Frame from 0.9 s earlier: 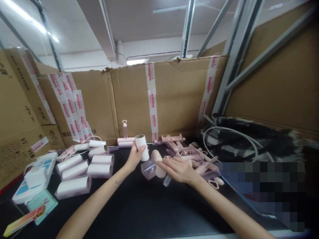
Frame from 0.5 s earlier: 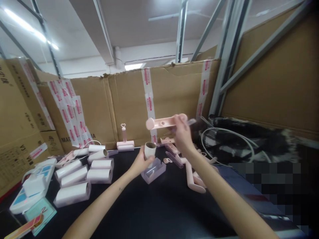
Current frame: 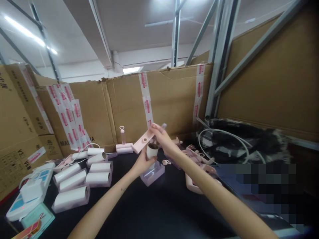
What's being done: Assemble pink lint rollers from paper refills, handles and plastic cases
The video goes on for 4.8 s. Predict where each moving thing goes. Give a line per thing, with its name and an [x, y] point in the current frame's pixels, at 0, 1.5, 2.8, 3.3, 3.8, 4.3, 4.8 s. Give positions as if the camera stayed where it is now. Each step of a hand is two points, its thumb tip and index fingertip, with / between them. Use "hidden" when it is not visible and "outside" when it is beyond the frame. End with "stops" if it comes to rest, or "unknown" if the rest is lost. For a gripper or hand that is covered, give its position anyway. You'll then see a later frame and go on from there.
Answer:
white paper refill roll: [152, 151] [160, 170] hidden [79, 161] stops
pink roller frame: [145, 139] [183, 161] [181, 159] [174, 148] [166, 179] stops
clear plastic case: [153, 174] [163, 174] hidden [81, 165] stops
assembled pink lint roller: [124, 147] [124, 147] [124, 147] [124, 147] [139, 155] [142, 156] [136, 156]
small screwdriver: [162, 127] [188, 135] [186, 141] [181, 134] [159, 145] [159, 151] [154, 164]
left hand: [157, 157]/[154, 145] [165, 185]/[155, 161] unknown
right hand: [149, 128]/[148, 130] [177, 139]/[178, 139] [180, 142]/[177, 138] [175, 138]/[177, 134] [167, 153]/[164, 156] [162, 162]/[156, 158] [151, 161]/[148, 163]

